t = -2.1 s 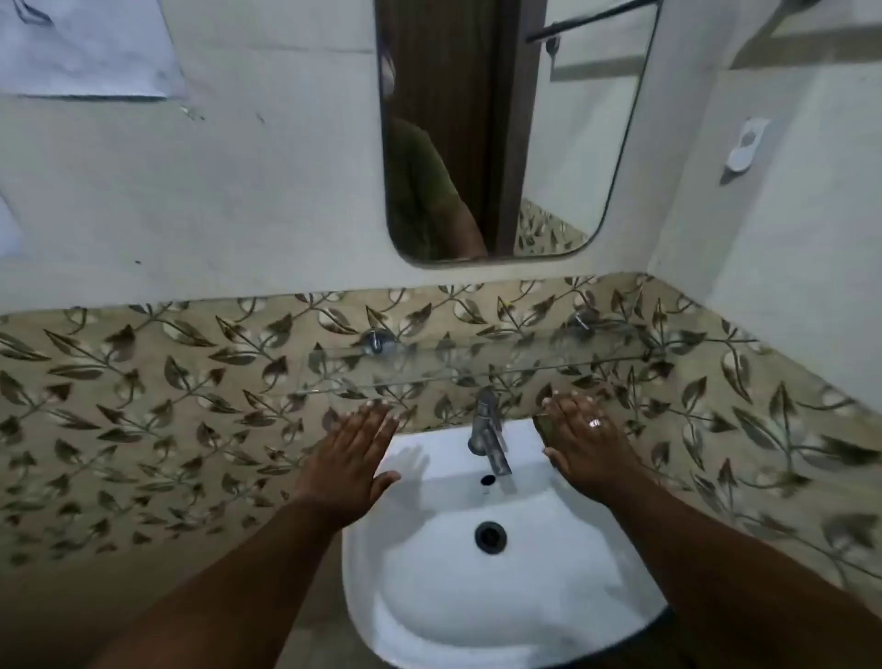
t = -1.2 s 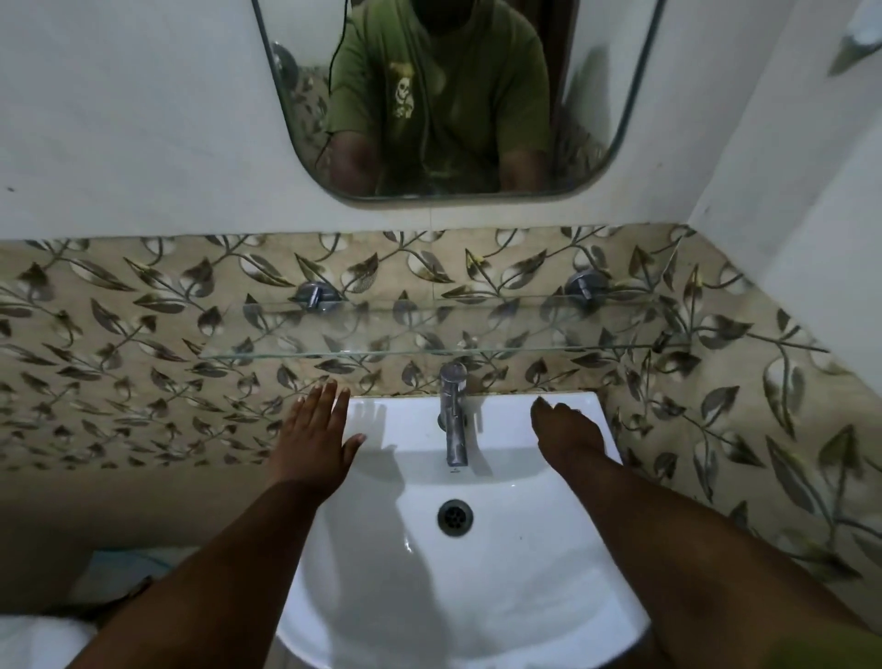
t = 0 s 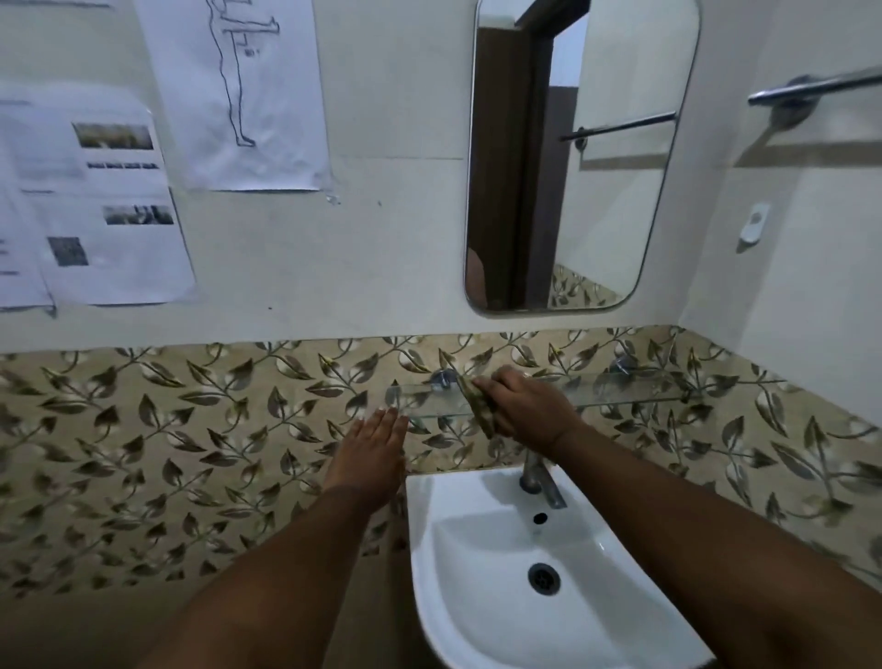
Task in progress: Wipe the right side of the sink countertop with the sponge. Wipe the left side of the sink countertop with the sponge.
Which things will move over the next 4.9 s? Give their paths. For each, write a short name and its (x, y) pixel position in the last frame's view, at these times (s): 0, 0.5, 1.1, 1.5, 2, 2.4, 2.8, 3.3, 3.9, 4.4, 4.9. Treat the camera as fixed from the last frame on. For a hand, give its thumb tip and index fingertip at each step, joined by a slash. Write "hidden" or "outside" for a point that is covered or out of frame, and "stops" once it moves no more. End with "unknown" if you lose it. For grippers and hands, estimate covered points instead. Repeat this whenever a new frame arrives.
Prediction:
olive green sponge cloth: (478, 406) (443, 384) hidden hidden hidden hidden hidden hidden (510, 394) (541, 387) (576, 389)
left hand: (405, 451)/(402, 407) (409, 460)/(412, 407) (409, 487)/(408, 426) (412, 481)/(410, 420) (413, 478)/(410, 422) (418, 490)/(411, 424) (427, 479)/(416, 418) (452, 447)/(430, 413) (452, 448)/(427, 419) (453, 443)/(424, 423) (457, 441)/(424, 427)
right hand: (491, 415)/(480, 380) (441, 384)/(434, 371) (422, 412)/(429, 385) (421, 411)/(451, 381) (438, 412)/(459, 378) (478, 419)/(486, 383) (468, 414)/(479, 381) (474, 405)/(481, 374) (488, 404)/(494, 372) (518, 396)/(520, 370) (555, 393)/(558, 366)

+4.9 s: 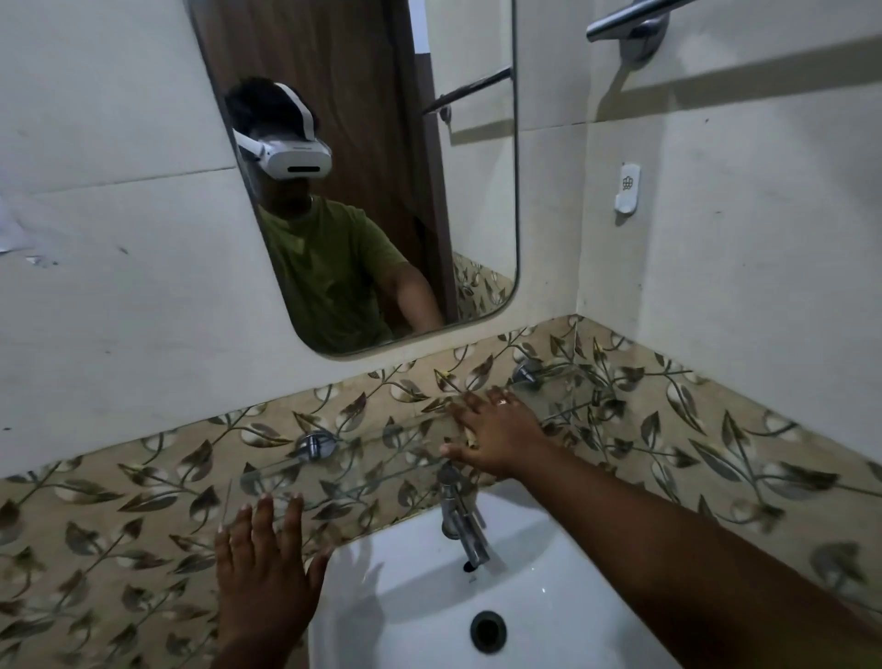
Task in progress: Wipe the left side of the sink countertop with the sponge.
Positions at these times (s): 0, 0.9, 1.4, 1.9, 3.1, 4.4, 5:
olive green sponge cloth: (470, 429) (527, 427) (528, 424) (544, 411) hidden (486, 424) (441, 434)
left hand: (325, 542)/(290, 523) (315, 555)/(289, 514) (334, 555)/(297, 513) (331, 560)/(295, 514) (321, 559)/(289, 509) (313, 571)/(289, 514) (316, 575)/(297, 511)
right hand: (439, 448)/(449, 399) (506, 447)/(490, 406) (508, 442)/(495, 402) (530, 424)/(522, 386) (500, 387)/(534, 366) (468, 467)/(473, 412) (409, 455)/(435, 423)

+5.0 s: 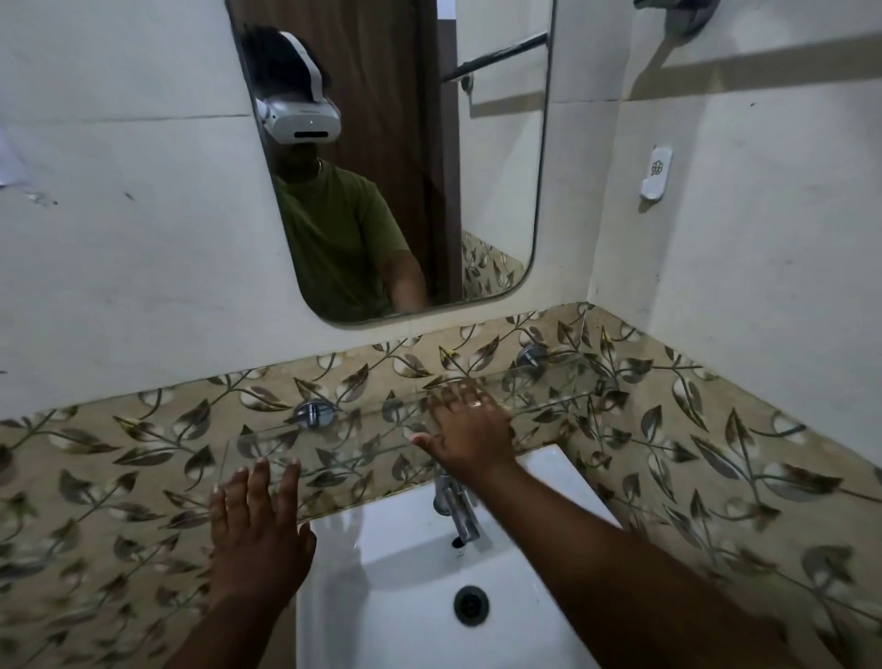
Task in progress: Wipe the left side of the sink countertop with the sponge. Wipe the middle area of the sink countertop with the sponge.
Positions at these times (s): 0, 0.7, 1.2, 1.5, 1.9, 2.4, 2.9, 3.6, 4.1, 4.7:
olive green sponge cloth: (441, 411) (394, 577) (303, 456) (283, 457) (315, 449) (376, 436) (401, 426) (427, 423) (457, 416) (494, 412)
left hand: (309, 540)/(292, 477) (316, 519)/(294, 478) (311, 505)/(293, 473) (307, 510)/(291, 481) (315, 512)/(293, 476) (316, 512)/(290, 480) (321, 515)/(290, 482) (323, 514)/(290, 479) (322, 518)/(289, 480) (328, 501)/(286, 478)
right hand: (409, 430)/(436, 400) (447, 531)/(391, 537) (354, 457)/(305, 461) (353, 441)/(288, 457) (365, 441)/(309, 458) (434, 426)/(383, 419) (461, 423)/(414, 413) (470, 412)/(449, 414) (509, 411)/(465, 419) (545, 394)/(499, 388)

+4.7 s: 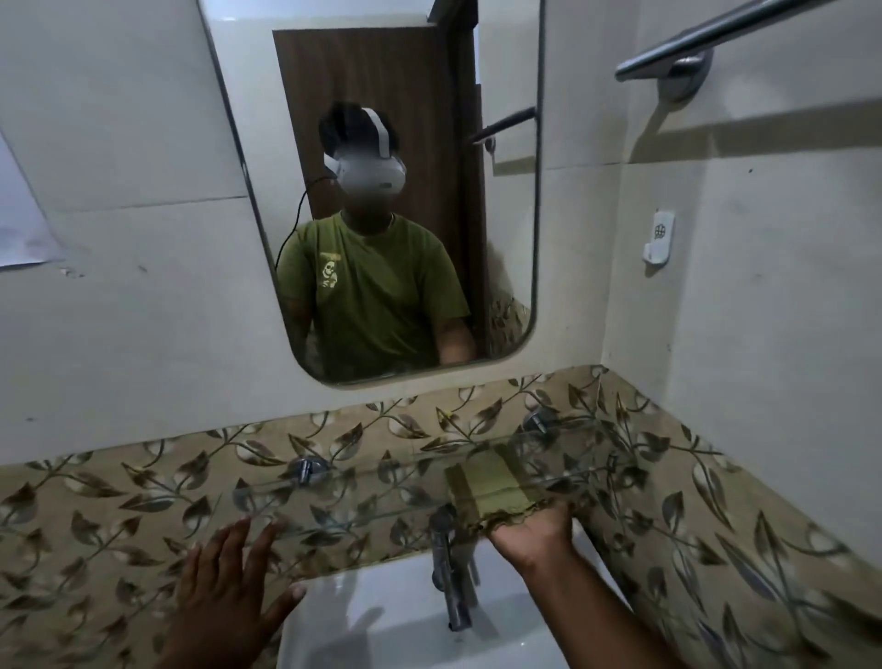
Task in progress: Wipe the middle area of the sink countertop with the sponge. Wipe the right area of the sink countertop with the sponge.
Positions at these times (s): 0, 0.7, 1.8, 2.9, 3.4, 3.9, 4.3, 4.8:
olive green sponge cloth: (492, 484) (550, 471) (581, 459) (542, 467) (430, 486) (320, 514) (399, 579) (292, 493)
left hand: (300, 573)/(269, 541) (305, 573)/(272, 533) (304, 580)/(256, 550) (305, 568)/(258, 535) (300, 575)/(274, 536) (287, 596)/(271, 536) (301, 625)/(276, 546) (284, 629)/(274, 545)
right hand: (548, 468)/(499, 458) (613, 483)/(569, 466) (609, 483)/(589, 462) (581, 464)/(549, 437) (466, 475)/(429, 458) (348, 483)/(312, 483) (441, 532)/(383, 536) (256, 492)/(295, 460)

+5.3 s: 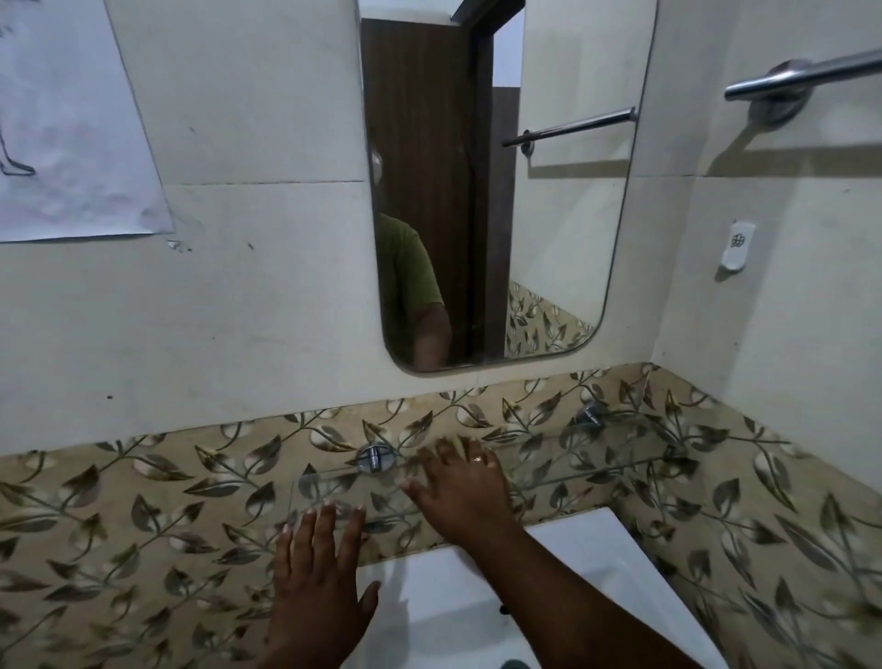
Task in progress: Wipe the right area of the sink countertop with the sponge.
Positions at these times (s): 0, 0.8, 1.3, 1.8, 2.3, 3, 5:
olive green sponge cloth: (438, 469) (513, 470) (540, 462) (566, 456) (573, 450) (560, 464) (582, 551)
left hand: (376, 603)/(356, 527) (376, 594)/(354, 529) (376, 597)/(356, 524) (377, 598)/(355, 526) (379, 591)/(358, 523) (382, 591)/(359, 525) (374, 585)/(346, 521)
right hand: (402, 478)/(422, 456) (489, 506)/(487, 448) (528, 484)/(522, 447) (550, 475)/(551, 438) (550, 460)/(562, 429) (549, 476)/(540, 461) (594, 515)/(585, 527)

